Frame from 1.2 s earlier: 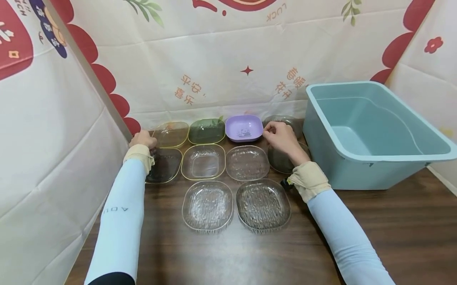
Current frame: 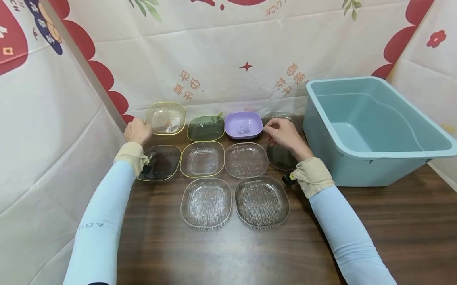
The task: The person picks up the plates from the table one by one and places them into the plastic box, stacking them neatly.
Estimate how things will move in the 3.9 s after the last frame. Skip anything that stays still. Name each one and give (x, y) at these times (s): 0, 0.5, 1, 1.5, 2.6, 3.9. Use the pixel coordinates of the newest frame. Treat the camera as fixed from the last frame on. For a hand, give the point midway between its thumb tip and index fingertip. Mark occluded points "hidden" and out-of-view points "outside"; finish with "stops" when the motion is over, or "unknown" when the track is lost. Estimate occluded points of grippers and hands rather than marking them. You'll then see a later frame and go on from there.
clear amber gold-rimmed plate: (166, 119) (182, 117) (209, 120) (234, 131) (251, 128) (256, 104)
left hand: (152, 129) (168, 127) (196, 127) (220, 135) (235, 133) (233, 130)
right hand: (271, 128) (271, 129) (269, 125) (264, 122) (277, 120) (287, 94)

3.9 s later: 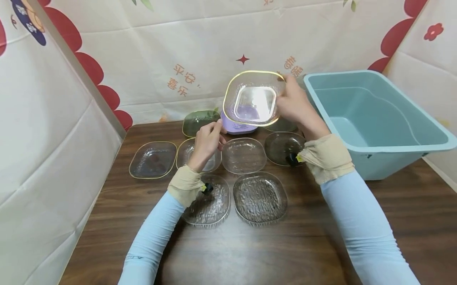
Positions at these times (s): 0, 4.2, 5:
clear amber gold-rimmed plate: (254, 98) (345, 127) (346, 131)
right hand: (286, 88) (354, 128) (358, 123)

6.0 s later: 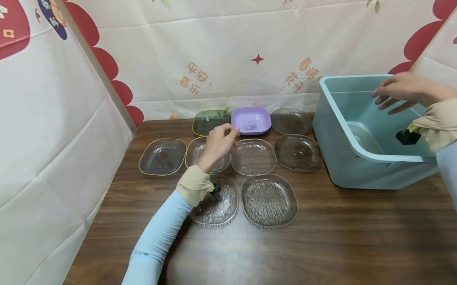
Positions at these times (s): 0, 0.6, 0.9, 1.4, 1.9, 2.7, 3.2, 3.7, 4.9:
clear gray gold-rimmed plate: (163, 157) (163, 157) (163, 157) (163, 157) (163, 157) (163, 157) (164, 155) hidden (157, 147)
left hand: (246, 131) (246, 133) (246, 133) (244, 130) (242, 129) (172, 125) (163, 140) unknown
right hand: (382, 93) (330, 89) (299, 111) (280, 129) (275, 136) (277, 133) (275, 136) (273, 139) (273, 141)

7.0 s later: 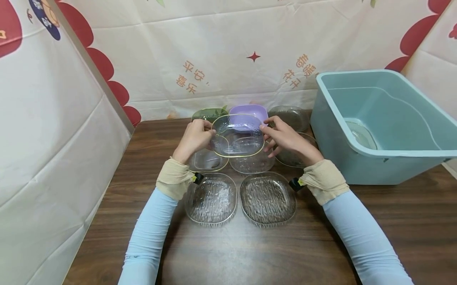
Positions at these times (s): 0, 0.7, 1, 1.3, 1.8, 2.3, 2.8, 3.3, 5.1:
clear gray gold-rimmed plate: (238, 135) (250, 139) (252, 139) (252, 138) (260, 130) (265, 125) (271, 113) (297, 92) hidden
left hand: (221, 133) (234, 135) (236, 135) (238, 134) (240, 127) (239, 127) (238, 128) (239, 127) (243, 129)
right hand: (269, 123) (272, 125) (274, 129) (275, 128) (283, 120) (290, 114) (299, 105) (328, 82) unknown

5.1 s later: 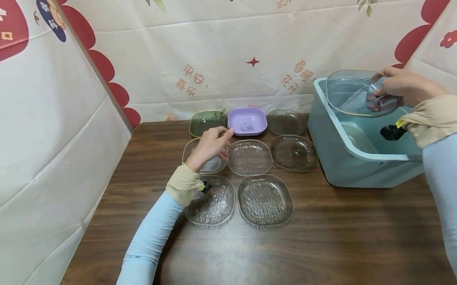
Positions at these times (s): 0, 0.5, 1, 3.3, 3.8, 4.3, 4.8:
clear gray gold-rimmed plate: hidden hidden (359, 126) (357, 140) stops

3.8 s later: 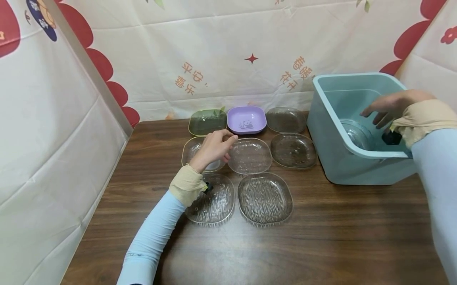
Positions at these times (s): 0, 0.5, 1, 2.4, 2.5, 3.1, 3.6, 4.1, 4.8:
left hand: (245, 137) (240, 134) (238, 130) (233, 128) (232, 127) (216, 119) (200, 120) (198, 125) (193, 124)
right hand: (375, 115) (371, 74) (301, 96) (276, 125) (277, 125) (278, 124) (279, 124) (279, 124) (278, 127)

